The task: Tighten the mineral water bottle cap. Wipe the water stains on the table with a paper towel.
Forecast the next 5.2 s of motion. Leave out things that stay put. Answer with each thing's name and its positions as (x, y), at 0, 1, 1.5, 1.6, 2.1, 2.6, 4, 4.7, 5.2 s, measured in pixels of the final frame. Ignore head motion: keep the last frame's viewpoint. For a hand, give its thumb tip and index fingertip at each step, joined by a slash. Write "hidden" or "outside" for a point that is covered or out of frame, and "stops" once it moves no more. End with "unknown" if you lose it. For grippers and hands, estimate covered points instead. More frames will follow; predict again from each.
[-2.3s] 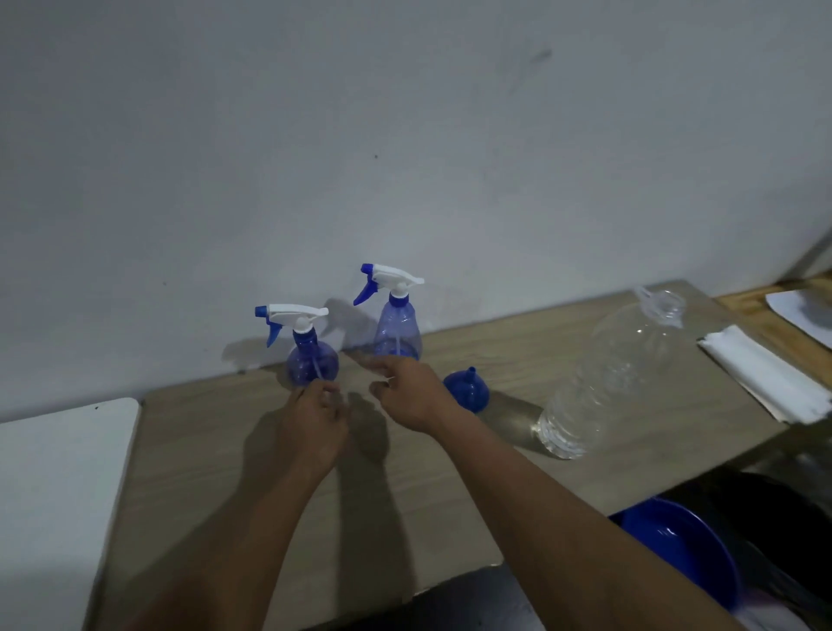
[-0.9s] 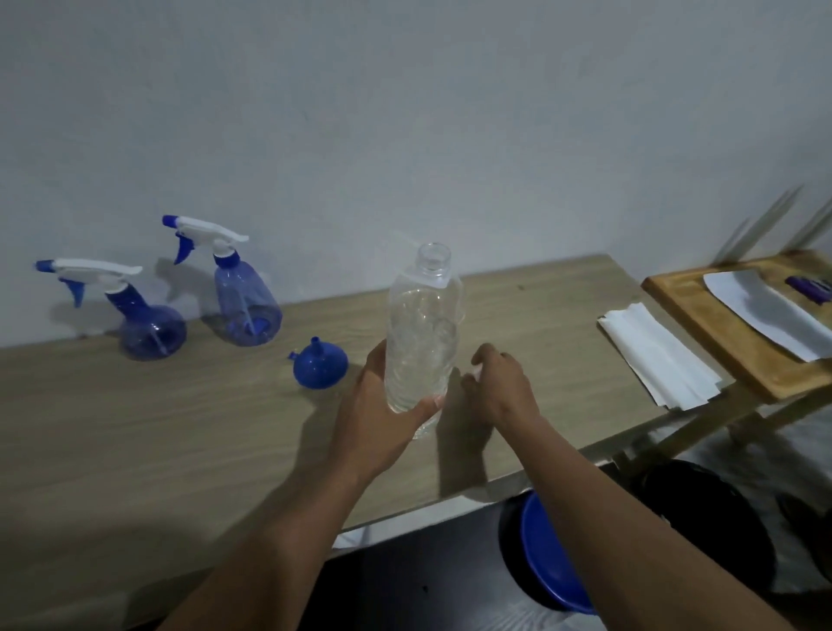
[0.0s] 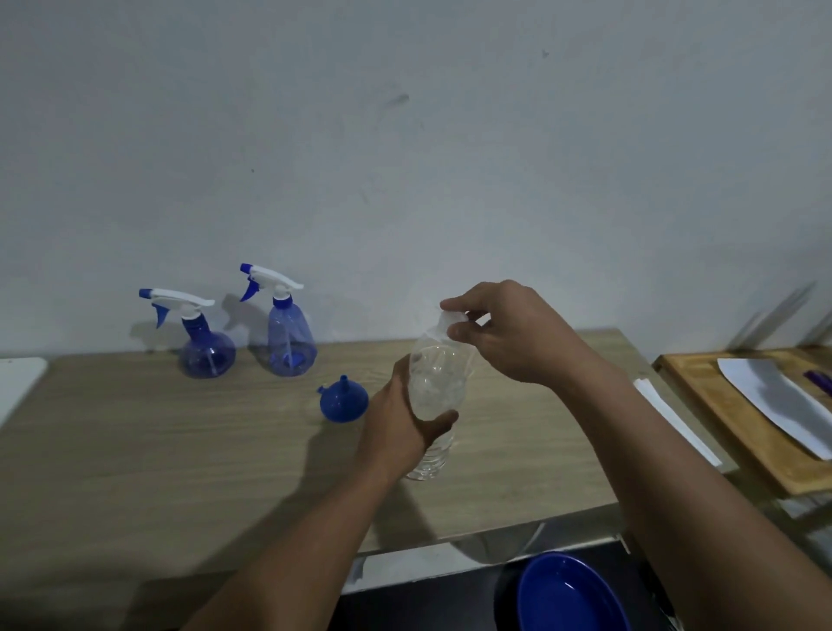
clear plastic water bottle: (438, 384) (438, 382) (435, 382) (436, 383) (439, 385) (447, 386) (424, 293) (430, 348) (430, 348)
white bottle cap: (456, 316) (453, 316) (449, 316) (451, 317) (430, 228) stops
small blue funnel: (343, 399) (343, 399) (343, 399) (343, 399) (343, 399) (347, 399) (366, 352) stops
white paper towel: (679, 420) (679, 420) (679, 420) (679, 420) (679, 420) (679, 420) (679, 420) (679, 420) (640, 424)
left hand: (460, 411)/(418, 354) (457, 399)/(413, 355) (460, 402)/(410, 355) (464, 403)/(410, 355) (402, 450)/(406, 384) (362, 410)/(327, 376) (365, 338)/(359, 338) (454, 359)/(455, 347) (635, 394)/(639, 382)
right hand: (453, 324)/(442, 303) (434, 315)/(465, 316) (437, 312)/(444, 304) (441, 321)/(446, 297) (412, 407)/(452, 348) (397, 424)/(446, 387) (391, 319)/(432, 288) (508, 379)/(533, 359) (692, 438)/(700, 432)

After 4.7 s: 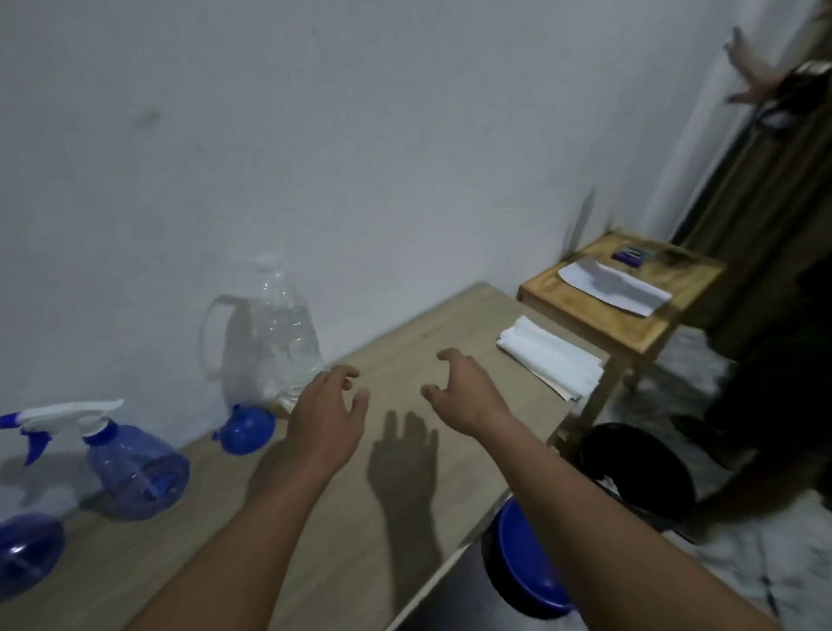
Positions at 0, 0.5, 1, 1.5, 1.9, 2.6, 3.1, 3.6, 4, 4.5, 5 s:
white paper towel: (551, 356) (536, 357) (539, 383) (539, 373) (545, 341) (426, 299) (144, 463) outside outside outside outside
left hand: (363, 390)/(359, 377) (533, 340)/(530, 326) (538, 338)/(548, 330) (541, 320)/(545, 323) (547, 290)/(550, 293) (391, 291)/(403, 294) outside outside outside outside outside
right hand: (425, 385)/(439, 352) (587, 357)/(589, 347) (591, 356)/(584, 355) (593, 339)/(586, 342) (598, 300)/(590, 303) (486, 276)/(473, 279) (33, 526)/(22, 546) outside outside outside outside

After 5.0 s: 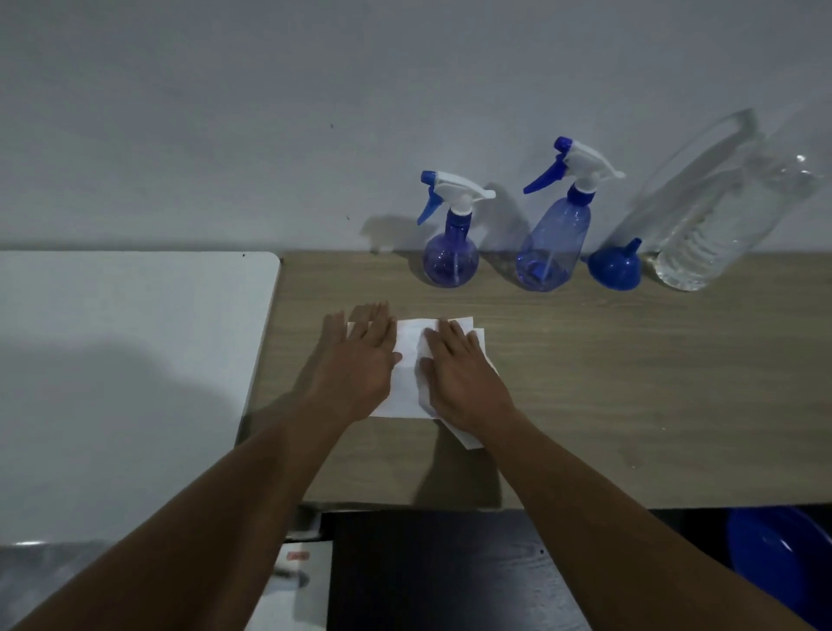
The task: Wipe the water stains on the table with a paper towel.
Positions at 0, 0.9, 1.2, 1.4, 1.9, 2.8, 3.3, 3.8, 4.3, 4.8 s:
white paper towel: (411, 371) (527, 370) (626, 370) (673, 364) (741, 366) (690, 415) (524, 396) (391, 411) (454, 449) (651, 448)
left hand: (394, 352)/(393, 312) (520, 361)/(513, 321) (624, 361)/(615, 323) (671, 356)/(661, 318) (742, 358)/(718, 322) (694, 413)/(683, 370) (515, 398)/(513, 355) (377, 422)/(370, 372) (446, 464)/(424, 404) (645, 455)/(612, 402)
right hand: (428, 358)/(433, 331) (545, 357)/(540, 324) (645, 358)/(638, 325) (693, 354)/(682, 320) (765, 355)/(749, 326) (710, 409)/(701, 372) (539, 395)/(537, 356) (403, 420)/(405, 372) (467, 453)/(469, 401) (694, 460)/(653, 402)

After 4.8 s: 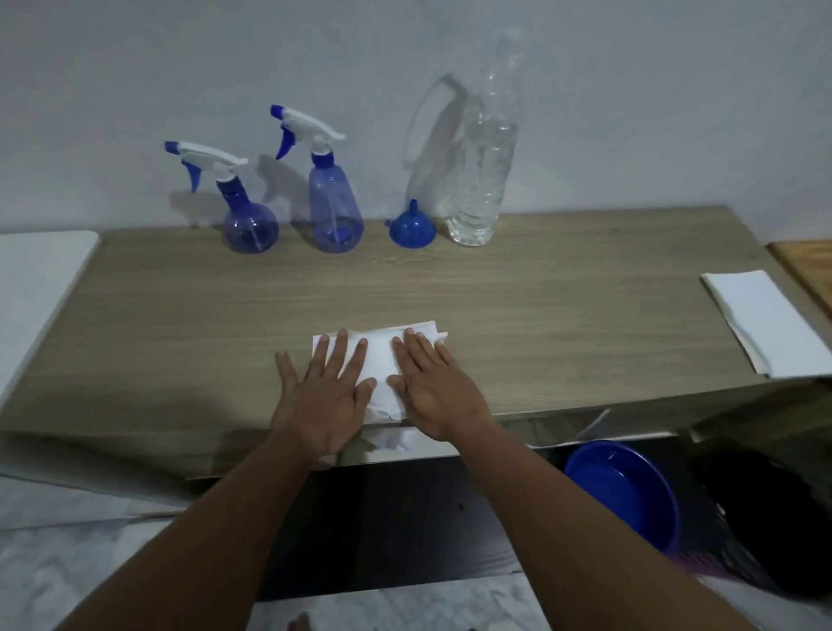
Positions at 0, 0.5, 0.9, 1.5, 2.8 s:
white paper towel: (381, 372) (496, 364) (518, 364) (521, 376) outside
left hand: (369, 377)/(362, 337) (490, 365)/(476, 326) (506, 365)/(493, 325) (500, 353)/(498, 327) outside
right hand: (390, 373)/(400, 336) (512, 365)/(512, 328) (551, 370)/(537, 327) (552, 364)/(537, 344) outside

